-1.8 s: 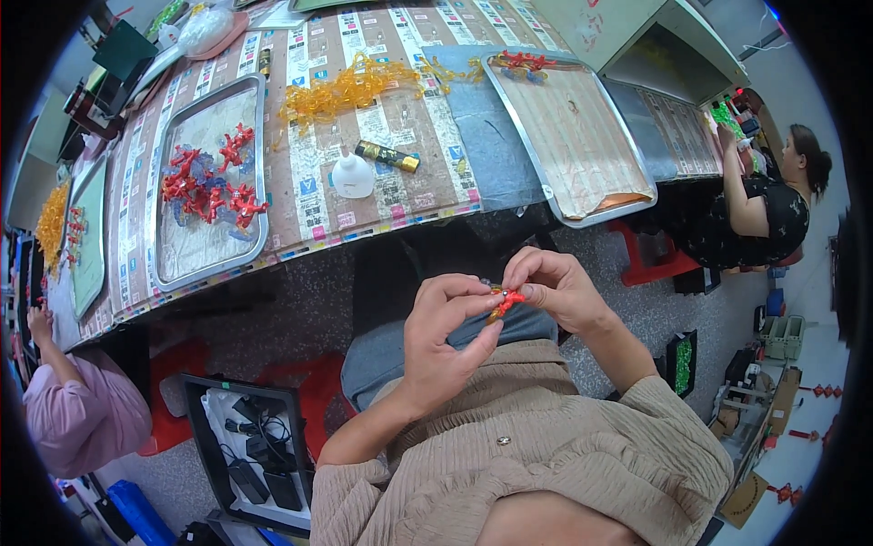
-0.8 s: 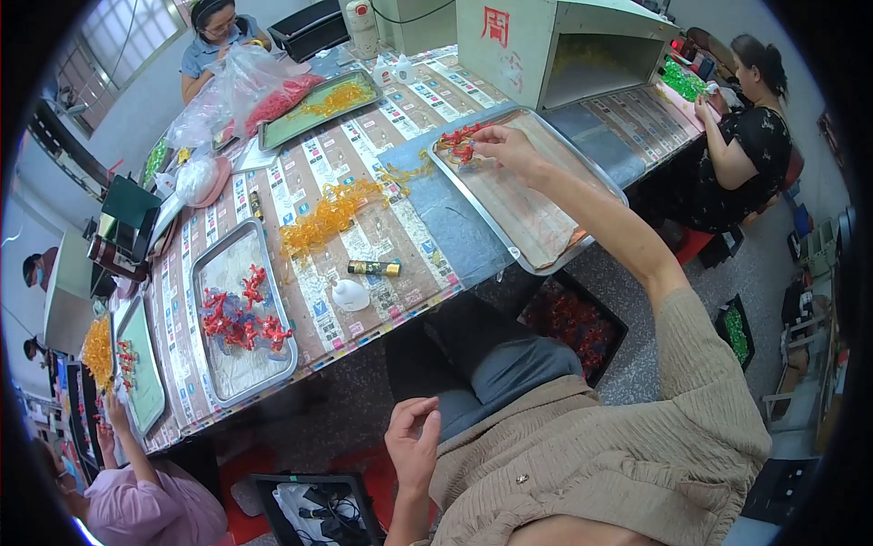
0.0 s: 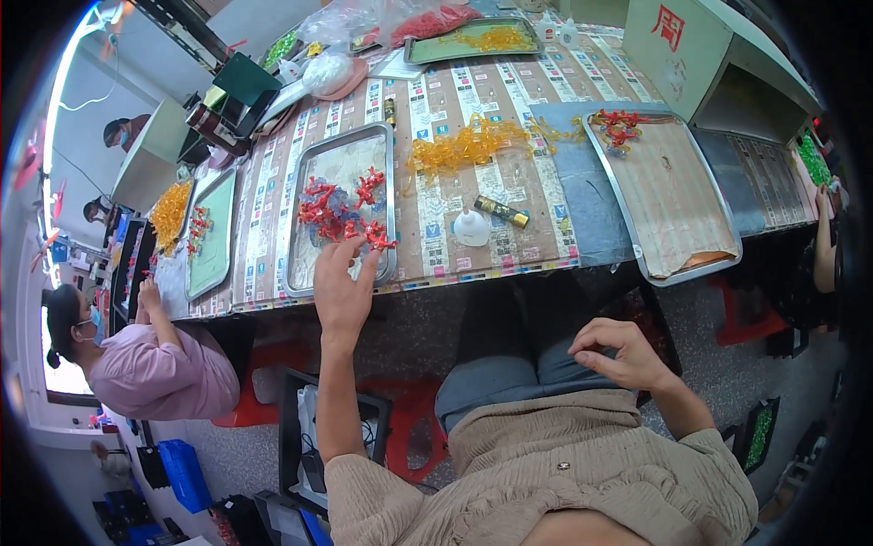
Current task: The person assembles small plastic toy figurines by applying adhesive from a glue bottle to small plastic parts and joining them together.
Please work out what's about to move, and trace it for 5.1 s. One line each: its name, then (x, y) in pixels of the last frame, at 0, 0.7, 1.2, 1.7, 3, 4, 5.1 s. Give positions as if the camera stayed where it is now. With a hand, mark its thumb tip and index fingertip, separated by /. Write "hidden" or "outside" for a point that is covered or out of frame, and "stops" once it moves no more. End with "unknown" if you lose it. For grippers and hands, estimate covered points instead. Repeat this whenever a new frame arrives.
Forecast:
red toy figurine on blue base: (374, 238) (411, 297) (484, 338) (490, 314) (520, 326) (519, 325) (533, 326)
white glue bottle: (471, 228) (471, 228) (474, 230) (576, 302) hidden hidden (603, 339)
left hand: (373, 258)/(364, 244) (414, 303)/(412, 281) (483, 347)/(493, 323) (504, 337)/(495, 307) (534, 350)/(523, 322) (532, 352)/(519, 324) (537, 349)/(536, 334)
right hand: (580, 359)/(577, 352) (530, 333)/(521, 319) (472, 246)/(472, 206) (565, 319)/(572, 277) unknown

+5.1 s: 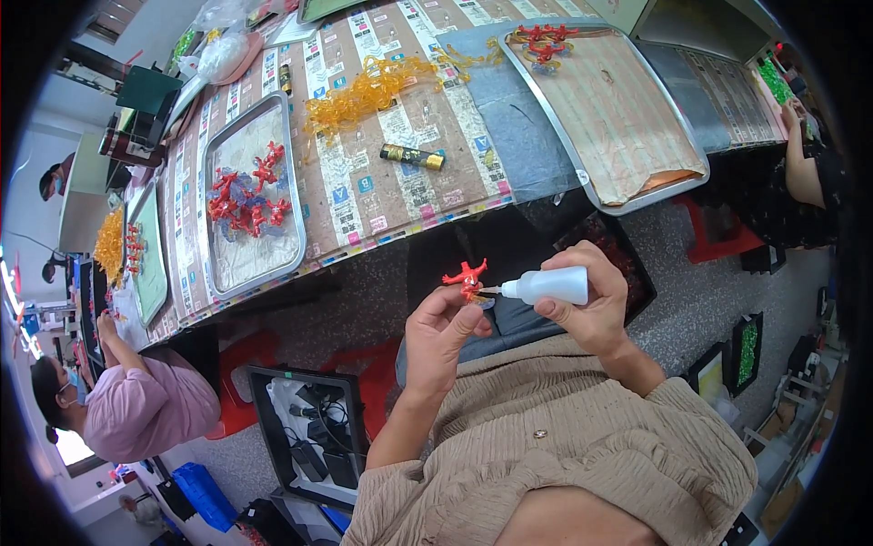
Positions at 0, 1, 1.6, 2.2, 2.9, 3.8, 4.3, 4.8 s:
red toy figurine on blue base: (468, 281) (461, 285) (454, 284) (419, 297) (434, 299) (436, 300) (423, 288) (444, 280)
white glue bottle: (552, 287) (546, 293) (545, 283) (378, 191) stops
translucent yellow plastic part: hidden hidden hidden hidden hidden (446, 103) (470, 149) (471, 266)
left hand: (479, 306)/(476, 287) (476, 307)/(456, 287) (468, 307)/(447, 287) (424, 314)/(420, 299) (437, 320)/(438, 306) (437, 320)/(440, 306) (414, 309)/(425, 286) (433, 308)/(447, 280)
right hand: (534, 310)/(548, 266) (524, 314)/(541, 274) (522, 302)/(542, 265) (377, 212)/(372, 173) (460, 68)/(463, 59) (464, 97)/(460, 94) (475, 171)/(461, 164) (490, 294)/(474, 274)

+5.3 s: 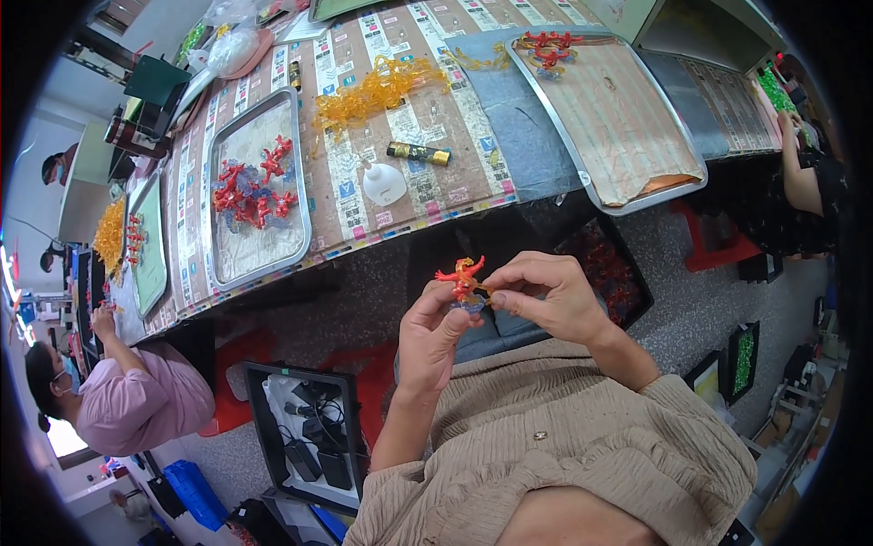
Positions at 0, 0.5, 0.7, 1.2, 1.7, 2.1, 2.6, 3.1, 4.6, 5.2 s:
red toy figurine on blue base: (464, 283) (470, 288) (472, 288) (478, 288) (482, 289) (488, 294) (490, 296) (491, 298) (502, 273) (504, 233)
translucent yellow plastic part: (469, 277) (466, 295) (468, 296) (470, 296) (472, 300) (477, 308) (480, 309) (484, 309) (506, 282) hidden
left hand: (464, 312)/(465, 284) (467, 319)/(469, 287) (475, 320)/(476, 294) (473, 317)/(479, 293) (481, 317)/(484, 290) (491, 325)/(490, 297) (495, 324)/(493, 299) (502, 324)/(498, 300) (501, 294)/(495, 262) (495, 253)/(496, 230)
right hand: (499, 300)/(491, 282) (502, 308)/(491, 292) (504, 308)/(492, 292) (505, 304)/(496, 294) (508, 303)/(504, 294) (507, 314)/(510, 301) (507, 310)/(511, 301) (509, 309)/(512, 303) (506, 290)/(512, 288) (512, 249)/(518, 249)

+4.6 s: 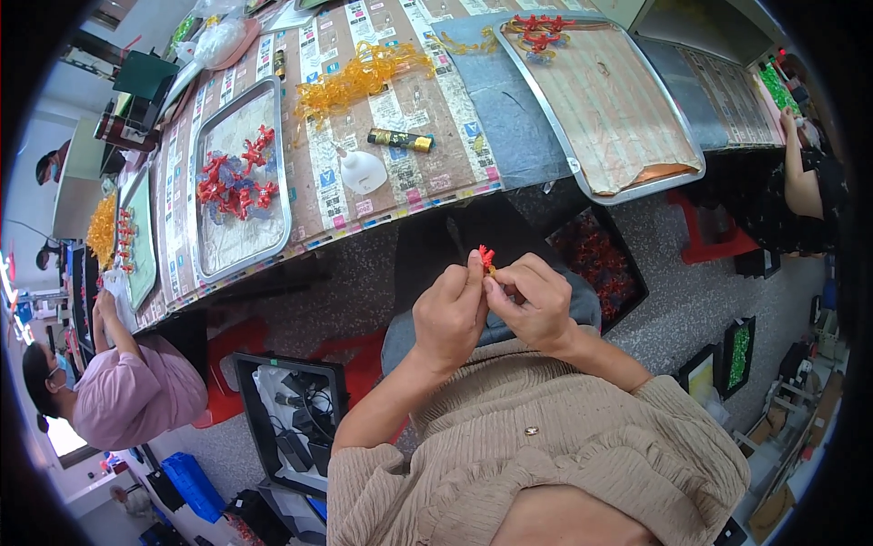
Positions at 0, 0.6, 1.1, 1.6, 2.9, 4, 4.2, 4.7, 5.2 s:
red toy figurine on blue base: (487, 262) (487, 220) (493, 187) (493, 188) (489, 221) (487, 226) (476, 225) (481, 225) (497, 228)
translucent yellow plastic part: (491, 272) hidden hidden hidden (492, 237) (488, 240) (468, 234) (466, 233) (486, 235)
left hand: (486, 284)/(479, 251) (479, 241)/(480, 217) (485, 208)/(484, 192) (487, 209)/(484, 193) (489, 248)/(481, 216) (489, 252)/(482, 221) (479, 245)/(468, 215) (475, 252)/(477, 226) (469, 242)/(490, 232)
right hand: (490, 280)/(497, 278) (497, 237)/(503, 237) (503, 198)/(511, 209) (503, 206)/(510, 212) (501, 241)/(467, 225) (497, 248)/(471, 232) (492, 246)/(478, 232) (504, 243)/(500, 244) (517, 238)/(519, 242)

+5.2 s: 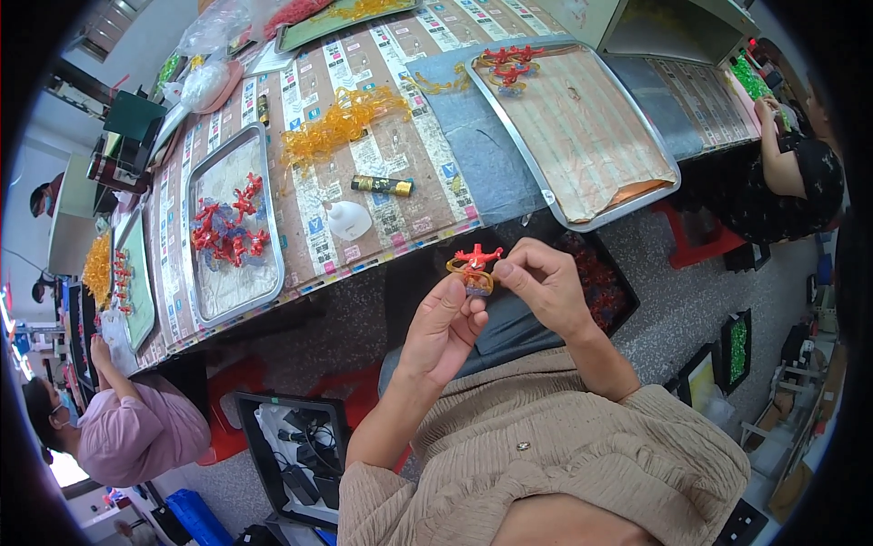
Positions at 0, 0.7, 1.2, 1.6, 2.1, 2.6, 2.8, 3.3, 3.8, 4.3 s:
red toy figurine on blue base: (476, 268) (527, 196) (524, 95) stops
translucent yellow plastic part: (467, 274) (515, 195) (515, 99) (522, 102) stops
red toy figurine on blue base: (232, 248) (232, 248) (232, 248) (232, 248) (231, 248) (221, 267) (240, 280) (417, 316) (412, 324) (374, 327)
left hand: (452, 281)/(471, 270) (467, 299)/(477, 273) (408, 341)/(412, 318) (255, 304)/(249, 287) (242, 272)/(244, 250) (232, 275)/(221, 264) (254, 286)/(241, 276) (408, 353)/(399, 308) (419, 337)/(419, 309) (389, 340)/(383, 311)
right hand: (497, 273)/(499, 277) (552, 189)/(546, 183) (543, 92)/(538, 88) (565, 142)/(558, 132) (521, 283)/(515, 273) (474, 304)/(468, 295) (458, 296)/(451, 287) (435, 328)/(408, 301) (438, 315)/(419, 314) (381, 247)/(381, 197)

